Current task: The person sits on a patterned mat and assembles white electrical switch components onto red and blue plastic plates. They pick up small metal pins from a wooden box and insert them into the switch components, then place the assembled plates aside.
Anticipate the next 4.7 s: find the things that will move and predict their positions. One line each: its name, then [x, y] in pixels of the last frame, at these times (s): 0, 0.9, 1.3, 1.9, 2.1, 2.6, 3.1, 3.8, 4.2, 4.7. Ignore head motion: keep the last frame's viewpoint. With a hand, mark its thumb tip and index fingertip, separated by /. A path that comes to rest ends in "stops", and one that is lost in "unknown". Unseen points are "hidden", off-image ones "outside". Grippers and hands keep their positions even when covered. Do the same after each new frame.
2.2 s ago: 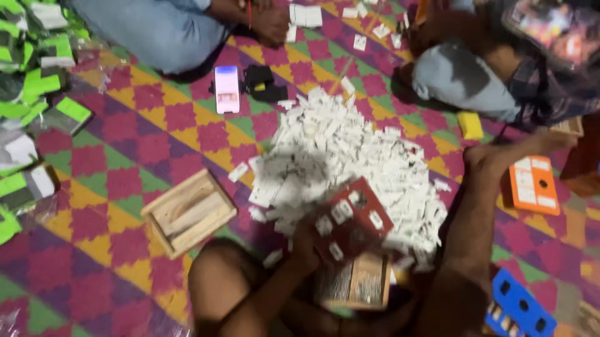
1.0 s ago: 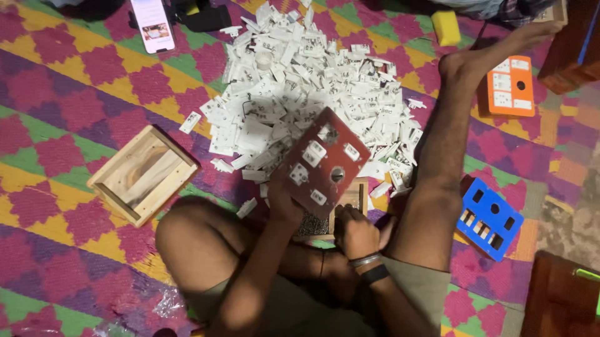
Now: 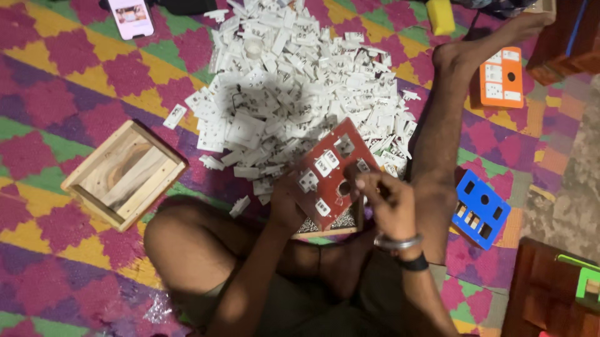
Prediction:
dark red switchboard plate: [333, 174] [327, 175] [322, 177] [324, 183] [326, 183] [322, 184] [318, 196] [330, 194] [326, 203] [326, 199]
left hand: [294, 167]/[308, 160] [296, 174]/[312, 163] [294, 171]/[302, 163] [299, 178]/[309, 166] [302, 175]/[318, 164] [297, 177]/[313, 166] [320, 207]/[318, 180] [293, 204]/[316, 198] [294, 219]/[315, 211] [288, 217]/[309, 206]
right hand: [360, 184]/[359, 183] [331, 152]/[331, 154] [326, 156]/[330, 154] [333, 151]/[333, 149] [334, 149]/[337, 147] [332, 153]/[337, 150] [336, 163]/[335, 159] [340, 169]/[341, 161] [341, 181]/[348, 170] [361, 177]/[368, 173]

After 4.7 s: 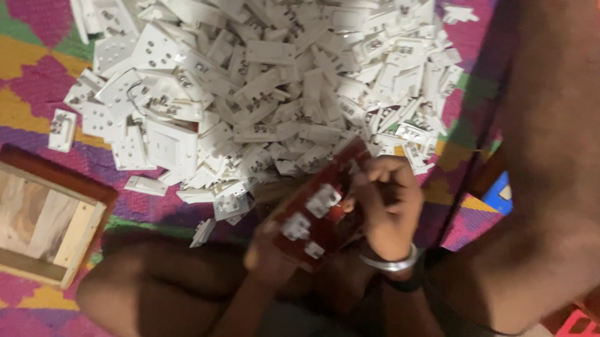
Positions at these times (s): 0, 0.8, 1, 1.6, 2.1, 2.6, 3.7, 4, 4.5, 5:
dark red switchboard plate: [317, 205] [264, 169] [273, 149] [276, 147] [273, 163] [274, 163] [245, 173] [246, 179] [261, 177] [297, 185]
left hand: [270, 228]/[299, 199] [347, 200]/[328, 168] [379, 195]/[343, 177] [379, 192]/[341, 177] [216, 162]/[256, 139] [208, 160]/[239, 133] [161, 209]/[184, 173] [160, 217]/[176, 179] [177, 220]/[197, 183] [232, 212]/[260, 173]
right hand: [365, 178]/[375, 175] outside outside outside outside outside [335, 217]/[333, 204] [335, 223]/[332, 212] [340, 225]/[338, 212] [335, 219]/[341, 210]

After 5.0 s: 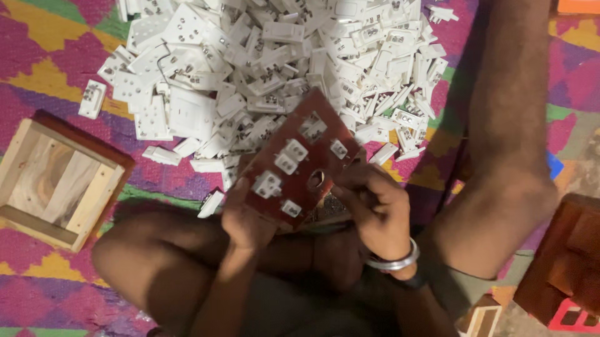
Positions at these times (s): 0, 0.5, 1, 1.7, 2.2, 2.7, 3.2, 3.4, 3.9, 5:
dark red switchboard plate: [300, 161] [316, 175] [320, 170] [319, 164] [321, 168] [322, 171] [319, 164] [359, 196] [287, 141] [255, 126]
left hand: [239, 182]/[266, 151] [282, 181]/[297, 165] [295, 160]/[303, 144] [294, 151]/[301, 133] [293, 152]/[302, 132] [298, 161]/[308, 142] [314, 180]/[319, 150] [353, 283]/[356, 241] [224, 184]/[227, 129] [199, 145]/[222, 118]
right hand: [335, 191]/[340, 181] [321, 167]/[319, 158] [318, 158]/[319, 151] [311, 148]/[320, 140] [322, 140]/[332, 131] [332, 142]/[341, 136] [376, 130]/[364, 129] [416, 177]/[396, 182] [349, 169]/[336, 159] [386, 122]/[394, 103]

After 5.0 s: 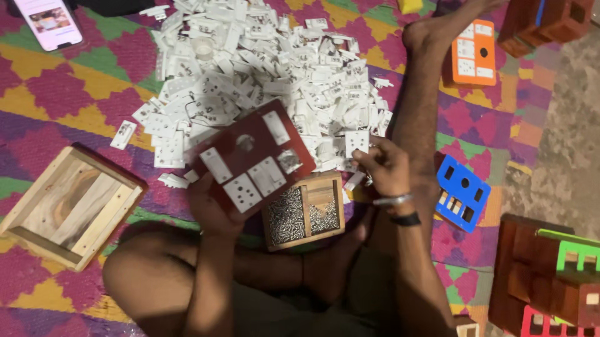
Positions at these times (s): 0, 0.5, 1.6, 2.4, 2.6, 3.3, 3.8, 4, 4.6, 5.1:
dark red switchboard plate: [251, 159] [279, 168] [253, 155] [262, 158] [266, 161] [269, 161] [256, 156] [254, 157] [261, 159] [275, 166]
white five-pin socket: [357, 143] [322, 191] [294, 155] [302, 160] [304, 162] [307, 160] [295, 155] [292, 155] [297, 158] [311, 170]
left hand: [205, 174]/[225, 153] [237, 176]/[256, 160] [208, 172]/[225, 152] [219, 174]/[237, 158] [223, 175]/[241, 158] [222, 173]/[241, 156] [211, 172]/[227, 154] [209, 172]/[224, 153] [219, 173]/[236, 153] [231, 177]/[248, 162]
right hand: [354, 156]/[359, 142] [331, 187]/[315, 178] [304, 206]/[306, 194] [322, 188]/[319, 181] [318, 177]/[316, 172] [315, 172]/[319, 159] [294, 211]/[299, 200] [290, 212]/[293, 210] [303, 206]/[305, 201] [319, 164]/[317, 159]

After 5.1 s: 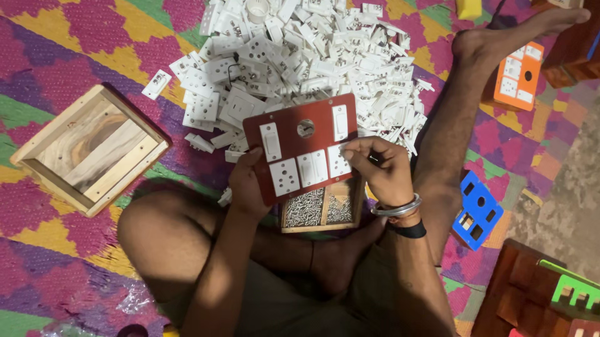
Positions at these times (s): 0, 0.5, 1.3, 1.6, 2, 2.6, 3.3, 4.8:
dark red switchboard plate: [303, 148] [305, 150] [328, 169] [329, 170] [272, 165] [282, 152] [313, 169] [319, 175]
white five-pin socket: [339, 159] [340, 161] [356, 177] [312, 159] [248, 133] [269, 119] [307, 138] [321, 146]
left hand: [255, 151]/[275, 139] [258, 153]/[279, 142] [336, 214]/[360, 186] [318, 216]/[338, 187] [241, 185]/[246, 145] [240, 168]/[264, 135] [277, 186]/[283, 138] [291, 190]/[302, 141]
right hand: [349, 154]/[347, 149] [345, 150]/[357, 142] [369, 158]/[358, 154] [351, 154]/[346, 164] [366, 137]/[353, 137] [327, 213]/[328, 194] [357, 184]/[357, 180] [334, 164]/[343, 149]

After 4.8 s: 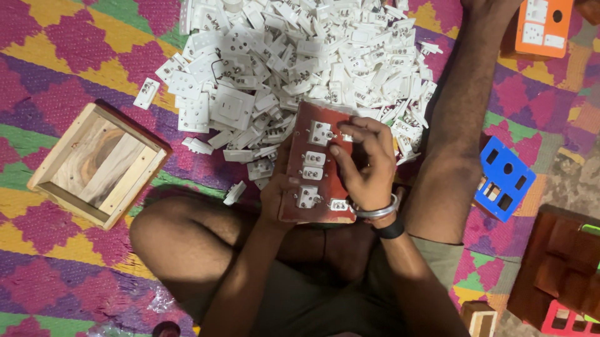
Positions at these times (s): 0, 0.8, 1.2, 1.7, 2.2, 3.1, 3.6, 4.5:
dark red switchboard plate: [321, 163] [321, 163] [321, 163] [288, 146] [306, 150] [317, 154] [324, 161] [328, 167]
white five-pin socket: [320, 133] [319, 132] [317, 132] [273, 112] [294, 119] [309, 122] [326, 129] [334, 140]
left hand: [294, 182]/[300, 130] [292, 180]/[298, 131] [293, 181]/[299, 130] [257, 166]/[257, 120] [277, 173]/[270, 122] [295, 169]/[294, 122] [306, 176]/[307, 127] [314, 182]/[324, 133]
right hand: [335, 150]/[343, 134] [352, 158]/[340, 140] [354, 158]/[339, 142] [348, 203]/[348, 190] [345, 207]/[349, 189] [348, 195]/[350, 188] [350, 142]/[351, 136] [337, 136]/[335, 130]

